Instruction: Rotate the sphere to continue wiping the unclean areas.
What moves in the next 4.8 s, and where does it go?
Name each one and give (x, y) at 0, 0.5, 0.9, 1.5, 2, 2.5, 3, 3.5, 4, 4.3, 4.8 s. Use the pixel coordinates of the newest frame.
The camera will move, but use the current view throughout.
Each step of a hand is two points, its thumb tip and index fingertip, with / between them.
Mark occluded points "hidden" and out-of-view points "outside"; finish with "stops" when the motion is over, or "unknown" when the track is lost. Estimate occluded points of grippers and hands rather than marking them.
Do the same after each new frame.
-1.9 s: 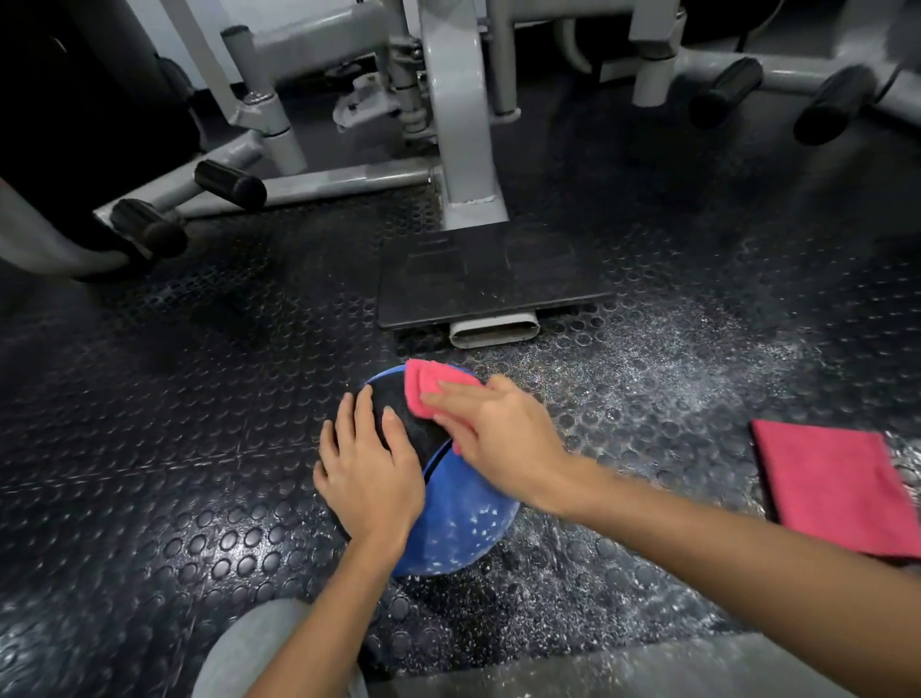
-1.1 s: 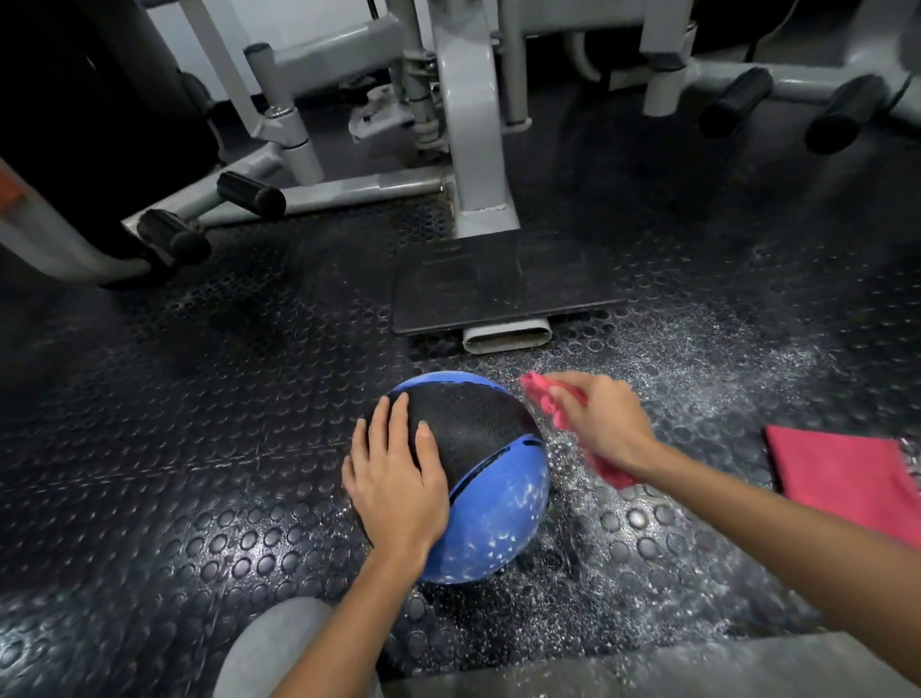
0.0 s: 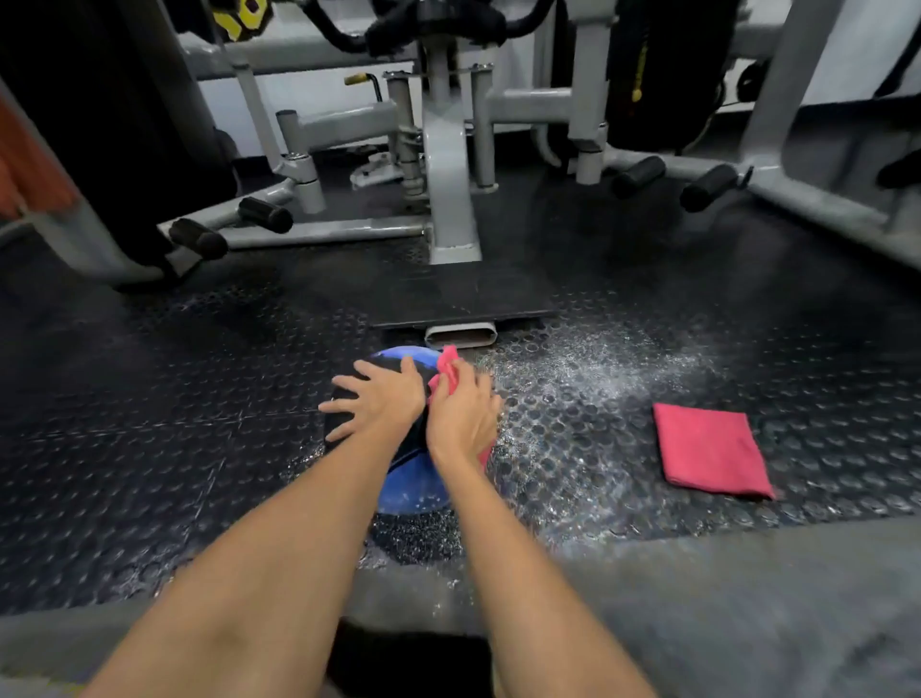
blue and black medicine ball: (409, 430) (404, 419) (394, 417) (394, 407) (408, 393) (411, 393) (412, 391) (409, 394) (412, 394) (409, 391) (393, 388)
crumpled pink cloth: (448, 374) (462, 378) (436, 379) (454, 376) (461, 363) (474, 374) (462, 366) (464, 363) (503, 370) (468, 360) (463, 364)
left hand: (403, 356)/(355, 366) (404, 346)/(360, 351) (374, 335)/(349, 341) (376, 323)/(349, 333) (431, 348)/(428, 326) (424, 338)/(419, 322) (420, 338)/(414, 321) (421, 344)/(411, 326) (418, 339)/(411, 322) (404, 330)/(396, 318) (367, 328)/(360, 319)
right hand: (447, 371)/(456, 358) (455, 385)/(458, 376) (425, 386)/(426, 377) (451, 373)/(453, 365) (455, 365)/(456, 354) (473, 367)/(474, 357) (468, 357)/(471, 340) (462, 348)/(461, 349) (509, 364)/(503, 359) (474, 354)/(470, 345) (468, 358)/(461, 358)

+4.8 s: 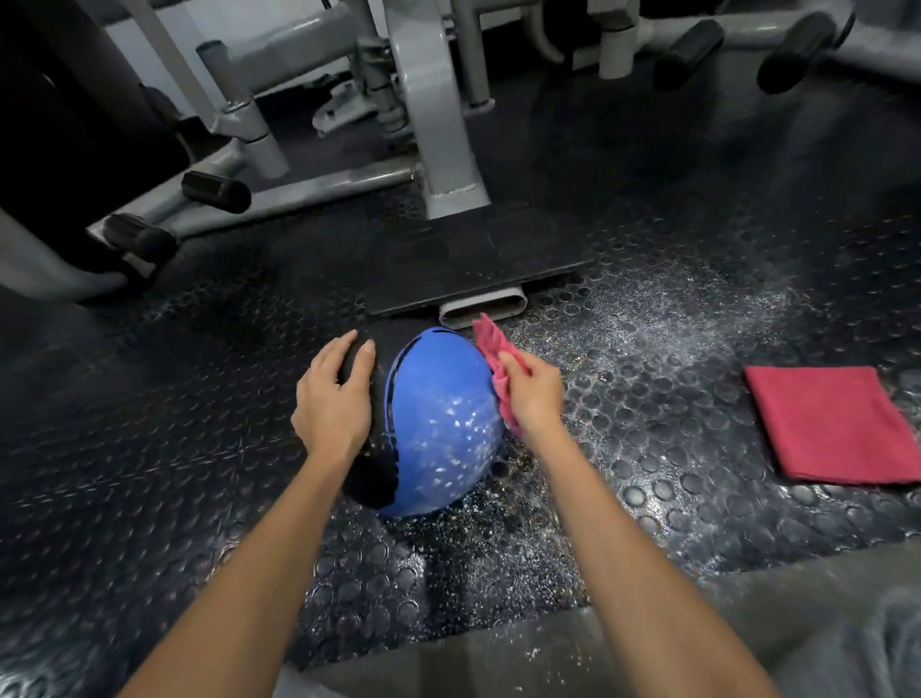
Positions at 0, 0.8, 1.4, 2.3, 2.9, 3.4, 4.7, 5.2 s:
blue and black medicine ball: (413, 416) (411, 410) (411, 410) (408, 414) (406, 430) (401, 524) (364, 508) (310, 529)
crumpled pink cloth: (498, 364) (477, 357) (490, 369) (467, 361) (554, 384) (453, 433) (565, 467) (373, 440)
left hand: (364, 343)/(353, 329) (365, 333)/(355, 323) (374, 329)/(359, 319) (368, 338)/(349, 327) (363, 369)/(340, 353) (396, 430)/(380, 398) (304, 431)/(288, 392) (251, 488)/(253, 444)
right hand: (505, 356)/(495, 354) (482, 355)/(474, 338) (487, 365)/(483, 349) (464, 371)/(459, 351) (560, 367)/(551, 353) (464, 445)/(446, 425) (569, 444)/(556, 434) (376, 451)/(376, 429)

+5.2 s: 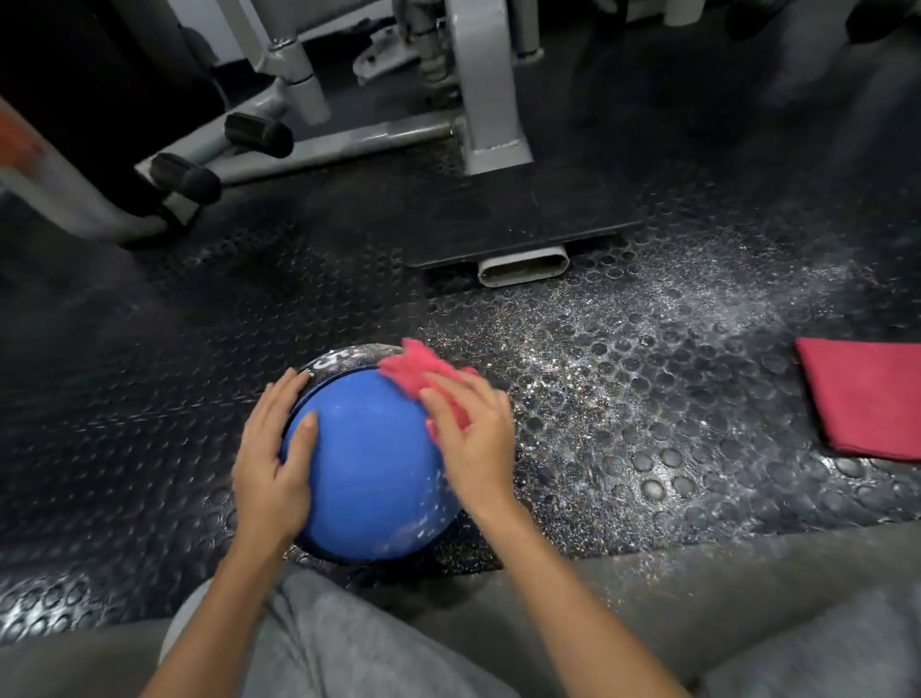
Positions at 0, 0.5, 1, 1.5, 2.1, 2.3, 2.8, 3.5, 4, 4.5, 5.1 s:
blue and black medicine ball: (363, 458) (363, 448) (369, 420) (376, 411) (375, 401) (373, 401) (377, 402) (368, 422) (372, 422) (429, 430) (459, 348)
crumpled pink cloth: (424, 379) (452, 375) (427, 340) (407, 339) (457, 357) (409, 373) (412, 369) (460, 378) (451, 371) (518, 372) (615, 409)
left hand: (310, 413)/(309, 375) (311, 400)/(305, 362) (317, 337)/(310, 321) (327, 327)/(305, 318) (327, 308)/(300, 314) (327, 309)/(299, 315) (327, 316)/(295, 322) (312, 355)/(281, 346) (339, 352)/(302, 339) (479, 400)/(433, 353) (474, 319)/(461, 276)
right hand: (428, 388)/(427, 369) (449, 366)/(452, 354) (426, 340)/(429, 331) (406, 343)/(403, 336) (455, 364)/(455, 349) (398, 402)/(394, 377) (407, 389)/(397, 369) (465, 374)/(455, 366) (457, 378)/(450, 360) (528, 352)/(521, 331) (625, 376)/(617, 358)

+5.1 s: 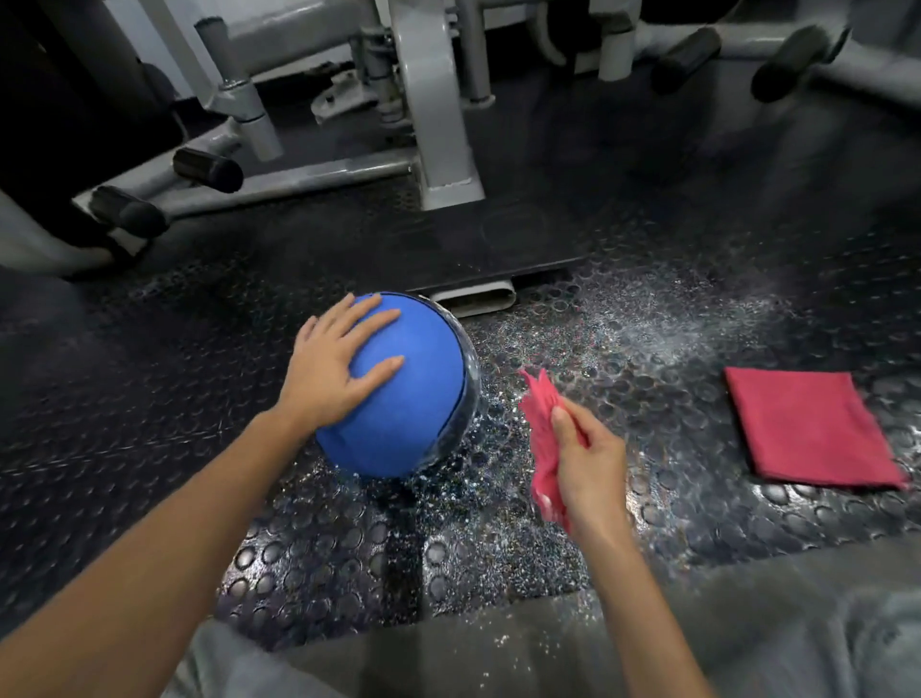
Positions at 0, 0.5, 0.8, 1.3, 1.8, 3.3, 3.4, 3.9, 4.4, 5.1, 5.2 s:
blue and black medicine ball: (391, 384) (389, 351) (370, 372) (355, 472) (337, 487) (288, 463) (280, 459) (270, 441) stops
crumpled pink cloth: (545, 443) (499, 453) (483, 465) (470, 449) (426, 430) (480, 440) (432, 420) (339, 372) (341, 379) (378, 393) (347, 366)
left hand: (403, 356)/(395, 312) (371, 265)/(352, 257) (356, 317)/(335, 287) (329, 382)/(308, 348) (294, 420)/(277, 376) (240, 393)/(220, 362) (250, 395)/(228, 366) (234, 367)/(211, 347) (231, 368)/(211, 349) (242, 372)/(217, 352) (255, 368)/(228, 346)
right hand: (553, 411)/(547, 392) (504, 426)/(498, 405) (489, 437)/(484, 414) (475, 426)/(472, 402) (421, 429)/(419, 406) (477, 405)/(474, 389) (431, 391)/(431, 372) (333, 383)/(329, 367) (339, 393)/(334, 374) (372, 374)/(360, 362) (345, 377)/(333, 365)

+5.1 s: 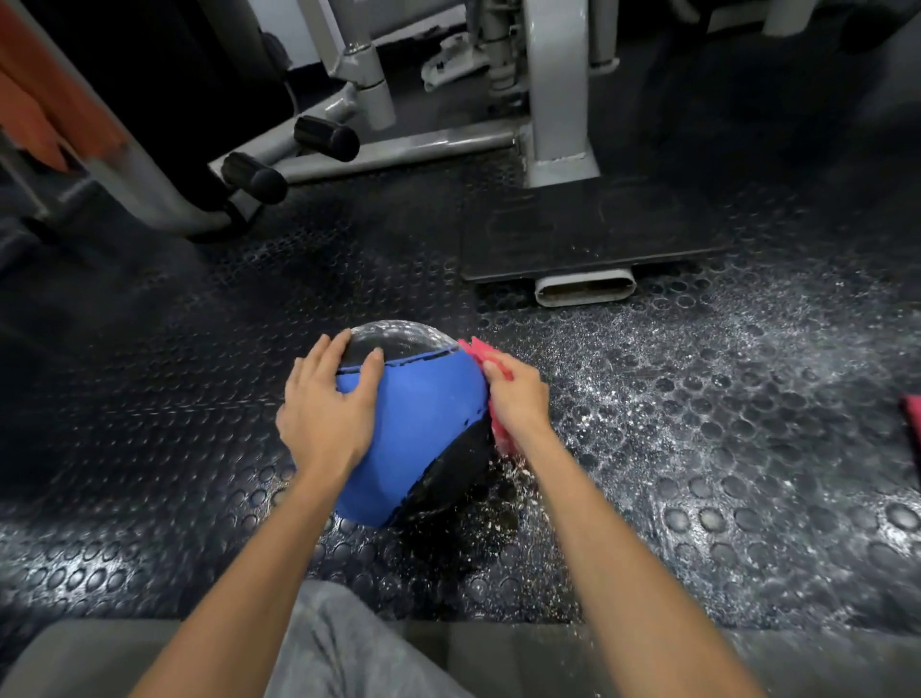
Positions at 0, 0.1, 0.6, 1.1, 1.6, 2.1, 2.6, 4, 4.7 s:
blue and black medicine ball: (396, 423) (392, 421) (448, 435) (527, 456) (547, 445) (541, 444) (541, 445) (524, 484) (506, 483)
crumpled pink cloth: (494, 381) (471, 352) (596, 441) (710, 405) (622, 441) (618, 416) (618, 437) (551, 386) (517, 417)
left hand: (374, 349)/(347, 326) (385, 346)/(357, 321) (515, 406)/(491, 364) (488, 360)/(457, 337) (526, 338)/(498, 315) (521, 337)/(500, 316) (514, 337)/(492, 319) (457, 390)/(452, 363) (462, 383)/(464, 362)
right hand: (490, 362)/(477, 347) (470, 363)/(457, 349) (601, 405)/(595, 383) (703, 388)/(700, 352) (604, 461)/(613, 409) (603, 422)/(604, 384) (605, 445)/(608, 404) (554, 362)/(544, 353) (509, 461)/(495, 429)

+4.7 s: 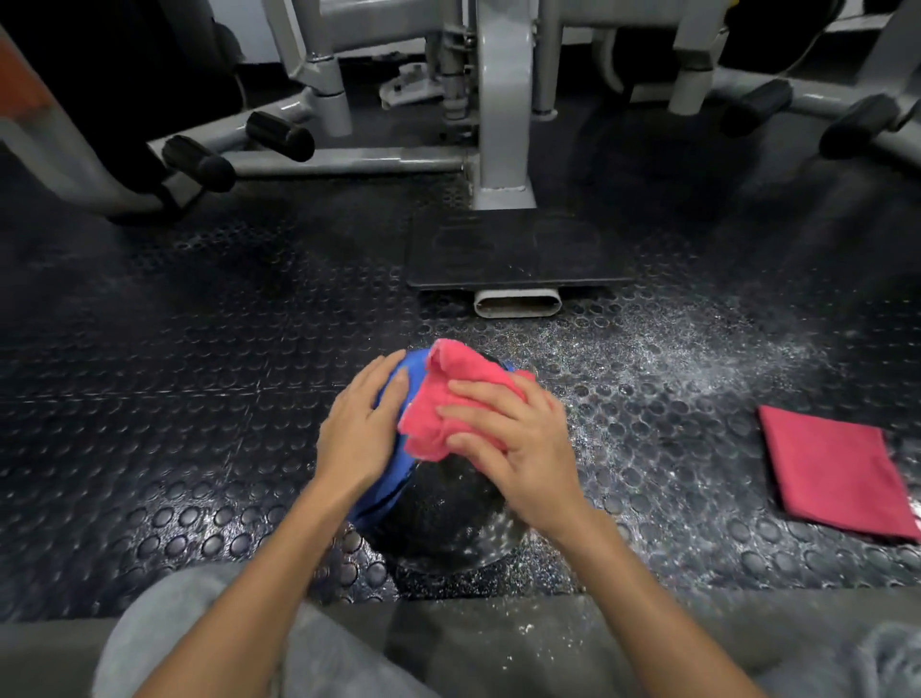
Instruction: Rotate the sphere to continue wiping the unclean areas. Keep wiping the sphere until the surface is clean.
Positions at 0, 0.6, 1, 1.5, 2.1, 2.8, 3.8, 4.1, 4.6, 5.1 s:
blue and black medicine ball: (439, 459) (467, 441) (480, 432) (478, 432) (476, 430) (470, 428) (462, 420) (457, 420) (451, 428) (455, 428)
crumpled pink cloth: (453, 393) (553, 371) (535, 332) (527, 331) (520, 362) (544, 368) (545, 362) (533, 375) (460, 382) (495, 398)
left hand: (405, 366)/(408, 350) (427, 342)/(431, 326) (455, 328)/(451, 316) (453, 331)/(452, 318) (447, 326)/(450, 313) (437, 326)/(443, 315) (407, 332)/(420, 351) (404, 328)/(430, 334) (384, 341)/(392, 331) (391, 340)/(418, 342)
right hand: (444, 429)/(433, 405) (553, 364)/(541, 352) (531, 322)/(522, 317) (525, 318)/(517, 317) (502, 380)/(494, 371) (537, 385)/(527, 379) (539, 376)/(531, 367) (519, 391)/(517, 371) (429, 416)/(430, 400) (473, 425)/(467, 408)

